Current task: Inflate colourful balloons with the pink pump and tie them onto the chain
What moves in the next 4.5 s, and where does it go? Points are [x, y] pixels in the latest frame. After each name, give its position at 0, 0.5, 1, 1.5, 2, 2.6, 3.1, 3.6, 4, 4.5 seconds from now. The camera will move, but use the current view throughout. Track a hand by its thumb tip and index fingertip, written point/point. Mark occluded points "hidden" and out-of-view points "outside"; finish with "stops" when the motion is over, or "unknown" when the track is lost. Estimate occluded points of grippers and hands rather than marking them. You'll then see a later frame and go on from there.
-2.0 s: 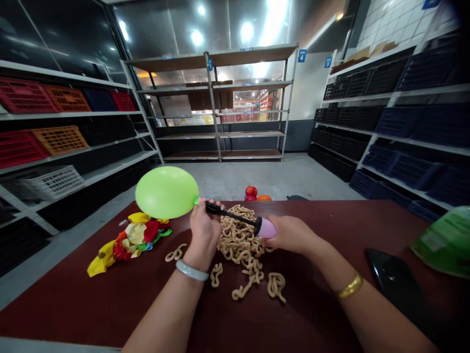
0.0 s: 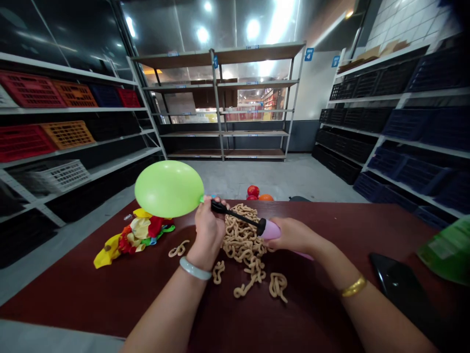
green balloon: [169, 188] [186, 194] [175, 194] [163, 195] [184, 191] [156, 191] [187, 183] [207, 172] [170, 181] [207, 166]
pink hand pump: [272, 230] [276, 229] [272, 229] [279, 229] [269, 228] [282, 229] [268, 230] [269, 231] [289, 216] [296, 221]
left hand: [213, 193]/[211, 199] [228, 201]/[229, 207] [223, 199]/[225, 205] [214, 196]/[214, 202] [235, 202]/[234, 208] [213, 194]/[213, 200] [239, 203]/[239, 208] [234, 203]/[237, 205] [209, 195]/[211, 198] [213, 200]/[211, 209]
right hand: [268, 245]/[269, 232] [269, 244]/[272, 232] [266, 242]/[267, 231] [273, 244]/[275, 232] [263, 243]/[266, 230] [276, 245]/[277, 233] [263, 241]/[254, 211] [265, 240]/[255, 218] [284, 223]/[279, 207] [289, 227]/[293, 215]

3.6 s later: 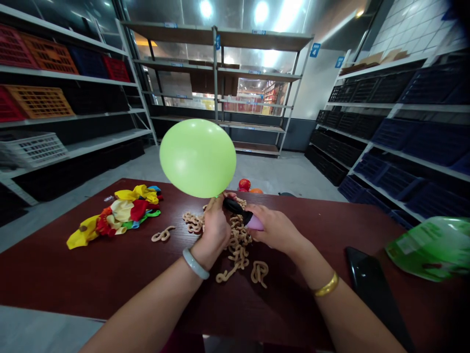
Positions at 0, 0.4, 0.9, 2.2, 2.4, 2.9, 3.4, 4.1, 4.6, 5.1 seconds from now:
green balloon: [198, 158] [156, 164] [198, 152] [182, 150] [185, 157] [210, 163] [226, 158] [224, 150] [198, 161] [230, 164]
pink hand pump: [256, 223] [277, 210] [283, 215] hidden hidden hidden hidden [296, 227] stops
tan chain piece: hidden hidden hidden [233, 188] [225, 186] [222, 193] [210, 185] [216, 193] [219, 192] [228, 200]
left hand: [224, 193]/[226, 194] [198, 183]/[199, 186] [201, 188]/[199, 197] [202, 177]/[203, 185] [207, 179]/[207, 187] [222, 191]/[219, 194] [230, 198]/[225, 200] [225, 196]/[218, 195] [226, 192]/[221, 195] [232, 197]/[232, 202]
right hand: [251, 230]/[243, 209] [271, 217]/[268, 201] [276, 221]/[281, 209] [233, 180]/[234, 186] [225, 172]/[226, 179] [214, 181]/[217, 185] [200, 173]/[199, 172] [215, 195]/[210, 194] [229, 186]/[231, 193] [230, 204]/[227, 208]

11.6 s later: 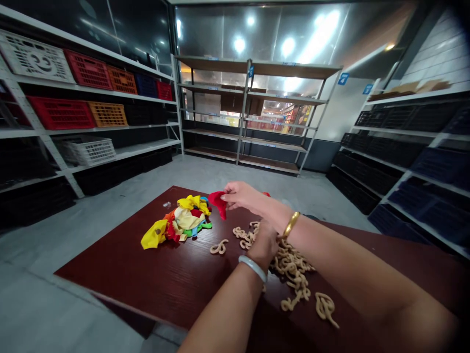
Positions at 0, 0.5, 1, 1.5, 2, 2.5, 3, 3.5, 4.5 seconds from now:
pink hand pump: [342, 253] [342, 253] [339, 247] [335, 241] [310, 245] [309, 244] [312, 244] [320, 247] [323, 251]
red balloon: [218, 202] [306, 208] [330, 225] [290, 209] [283, 207] [285, 208] [305, 211] [313, 207] [331, 211]
left hand: [277, 208]/[282, 211] [297, 210]/[299, 215] [328, 246]/[325, 249] [274, 205]/[279, 205] [266, 202]/[272, 203] [274, 203]/[278, 206] [295, 210]/[294, 213] [289, 205]/[295, 206] [305, 212]/[308, 214]
right hand: [221, 198]/[222, 199] [303, 201]/[307, 202] [327, 216]/[323, 211] [336, 251]/[340, 242] [309, 253]/[309, 243] [308, 252]/[310, 243] [312, 252]/[312, 242] [316, 252]/[309, 241] [321, 260]/[306, 235]

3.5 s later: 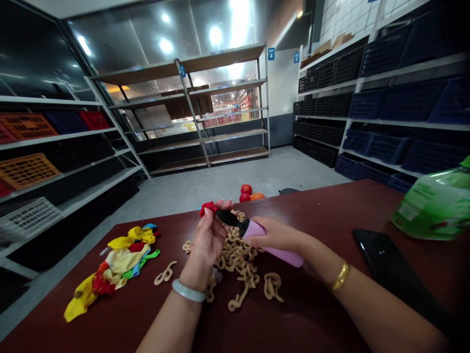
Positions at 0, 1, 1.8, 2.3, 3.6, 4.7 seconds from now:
red balloon: [208, 208] [208, 210] [149, 204] [193, 203] [183, 206] [163, 211]
left hand: [209, 207]/[220, 204] [221, 210]/[225, 210] [171, 204]/[175, 209] [219, 210]/[218, 216] [209, 209]/[209, 216] [196, 210]/[197, 216]
right hand: [248, 242]/[247, 232] [249, 251]/[241, 228] [257, 239]/[258, 224] [250, 244]/[251, 227] [250, 249]/[252, 233] [249, 248]/[253, 236]

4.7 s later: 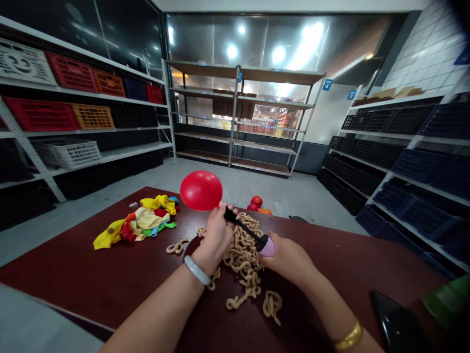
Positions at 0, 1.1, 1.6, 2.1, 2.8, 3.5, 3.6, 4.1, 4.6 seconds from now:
pink hand pump: [268, 248] [271, 247] [278, 252] [268, 247] [275, 251] [272, 249] [274, 250] [279, 252] [273, 248]
red balloon: [201, 190] [210, 189] [201, 192] [222, 192] [199, 187] [210, 184] [193, 185] [210, 191] [217, 186]
left hand: [227, 201]/[226, 206] [235, 204]/[232, 209] [229, 202]/[226, 208] [251, 212]/[250, 220] [230, 201]/[227, 207] [237, 204]/[235, 211] [227, 199]/[223, 204] [243, 210]/[239, 216] [243, 209]/[242, 215]
right hand: [261, 256]/[266, 246] [259, 258]/[266, 247] [268, 263]/[273, 253] [257, 256]/[263, 242] [265, 262]/[269, 251] [259, 260]/[262, 247] [263, 261]/[266, 251] [265, 261]/[271, 252] [260, 260]/[260, 244]

